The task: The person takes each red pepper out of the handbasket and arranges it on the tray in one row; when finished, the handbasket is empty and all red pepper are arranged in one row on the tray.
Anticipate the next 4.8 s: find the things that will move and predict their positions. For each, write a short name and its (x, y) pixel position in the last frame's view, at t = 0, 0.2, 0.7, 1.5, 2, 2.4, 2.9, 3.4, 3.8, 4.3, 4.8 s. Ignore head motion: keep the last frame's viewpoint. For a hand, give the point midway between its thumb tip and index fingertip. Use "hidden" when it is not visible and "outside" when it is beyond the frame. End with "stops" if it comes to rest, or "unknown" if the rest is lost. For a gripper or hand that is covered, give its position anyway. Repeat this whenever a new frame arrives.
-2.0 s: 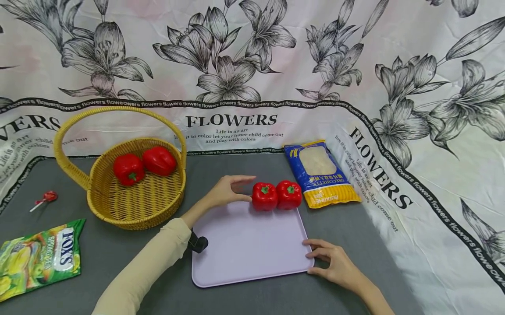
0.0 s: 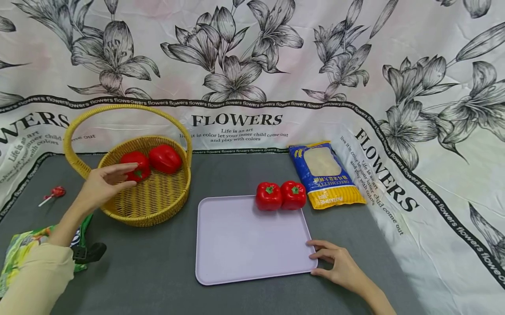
red bell pepper: (136, 166) (136, 166) (136, 167) (137, 168) (138, 172) (144, 182) (149, 178) (148, 178) (151, 179) (153, 182) (149, 184)
left hand: (143, 174) (144, 169) (146, 166) (145, 170) (141, 173) (149, 185) (157, 181) (158, 175) (159, 177) (159, 179) (152, 181)

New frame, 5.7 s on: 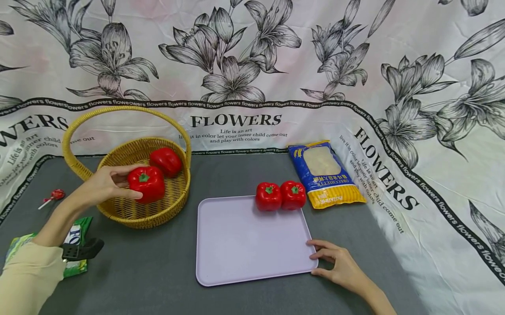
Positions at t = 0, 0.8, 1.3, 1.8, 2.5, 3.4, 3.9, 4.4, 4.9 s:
red bell pepper: (146, 184) (164, 181) (177, 185) (191, 187) (213, 194) (229, 196) (236, 199) (241, 196) (242, 196)
left hand: (149, 178) (166, 176) (180, 180) (195, 183) (218, 189) (235, 191) (242, 194) (246, 193) (247, 194)

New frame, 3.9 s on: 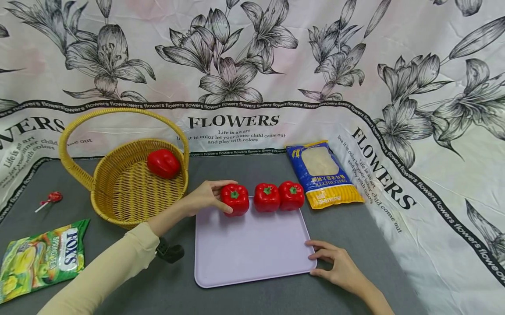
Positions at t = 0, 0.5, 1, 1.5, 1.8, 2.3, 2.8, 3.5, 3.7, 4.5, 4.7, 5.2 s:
left hand: (240, 195) (244, 194) (245, 195) (244, 193) (243, 194) (242, 194) (242, 193) (213, 179) (194, 173) (150, 160) (153, 159) (164, 159)

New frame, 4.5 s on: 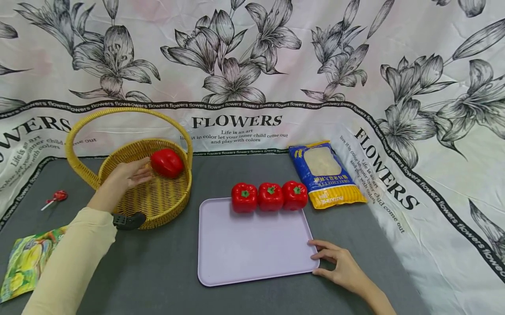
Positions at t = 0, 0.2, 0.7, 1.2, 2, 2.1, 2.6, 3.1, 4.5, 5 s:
red bell pepper: (167, 163) (167, 163) (168, 163) (171, 165) (173, 171) (173, 172) (174, 174) (173, 173) (160, 178) (172, 186)
left hand: (155, 160) (157, 158) (167, 159) (167, 161) (174, 168) (176, 168) (181, 172) (179, 170) (165, 171) (177, 177)

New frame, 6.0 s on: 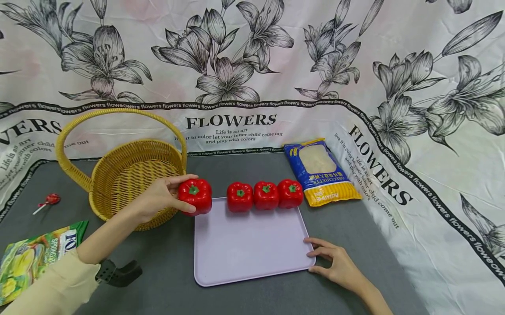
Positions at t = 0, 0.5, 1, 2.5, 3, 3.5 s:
red bell pepper: (195, 196) (207, 197) (210, 198) stops
left hand: (202, 191) (214, 194) stops

